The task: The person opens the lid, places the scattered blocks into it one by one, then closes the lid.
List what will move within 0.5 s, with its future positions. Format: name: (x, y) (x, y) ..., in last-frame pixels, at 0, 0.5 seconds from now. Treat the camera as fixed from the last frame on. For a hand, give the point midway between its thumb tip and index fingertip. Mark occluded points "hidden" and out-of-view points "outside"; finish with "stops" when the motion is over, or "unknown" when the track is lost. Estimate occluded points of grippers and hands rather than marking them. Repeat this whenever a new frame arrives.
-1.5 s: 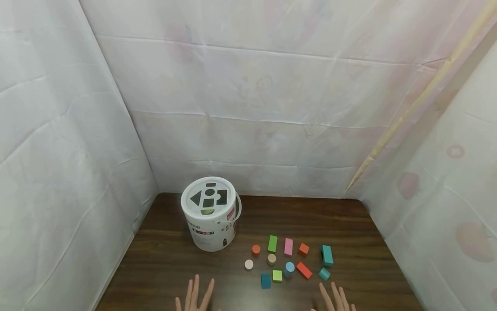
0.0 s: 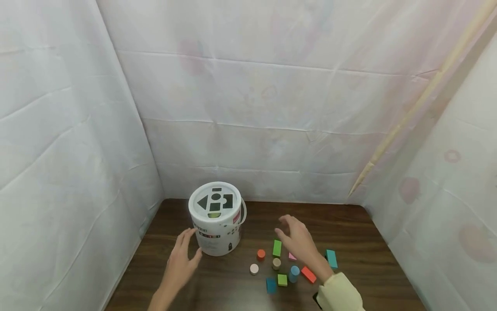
left hand: (196, 242) (202, 231)
right hand: (276, 228) (249, 215)

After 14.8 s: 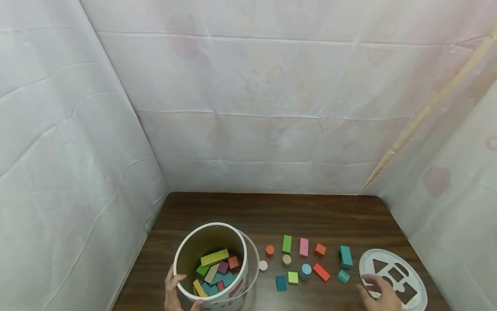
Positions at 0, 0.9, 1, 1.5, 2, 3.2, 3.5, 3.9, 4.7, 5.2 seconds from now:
right hand: (363, 286) (314, 281) (309, 282) (293, 281) (280, 284) (273, 290) (274, 294) (276, 297) (273, 298) (274, 294)

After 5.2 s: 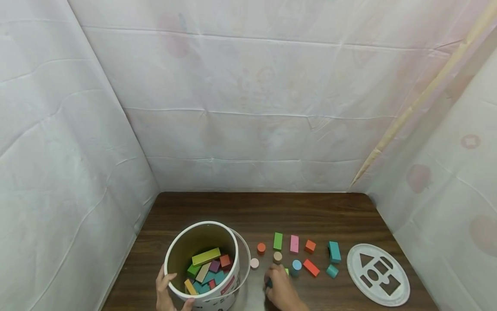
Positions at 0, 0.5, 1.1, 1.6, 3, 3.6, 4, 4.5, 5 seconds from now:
dark teal block: (269, 282) (273, 275) (272, 263) (264, 255) (233, 253) (226, 255) (224, 256) (220, 258) (212, 263)
left hand: (182, 284) (181, 285) (191, 288) (194, 288) stops
right hand: (266, 290) (267, 282) (265, 268) (256, 260) (225, 259) (217, 260) (216, 262) (211, 265) (210, 266)

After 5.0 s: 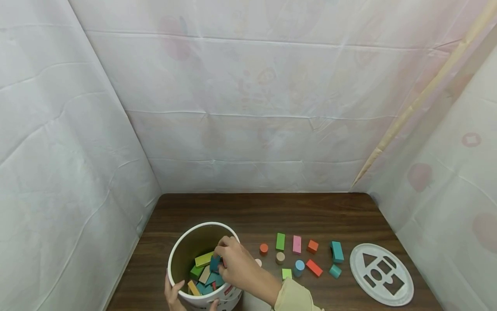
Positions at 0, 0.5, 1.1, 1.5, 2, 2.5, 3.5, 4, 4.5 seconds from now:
right hand: (214, 266) (214, 267) (222, 258) (235, 251) (249, 249) (250, 256) (253, 261) stops

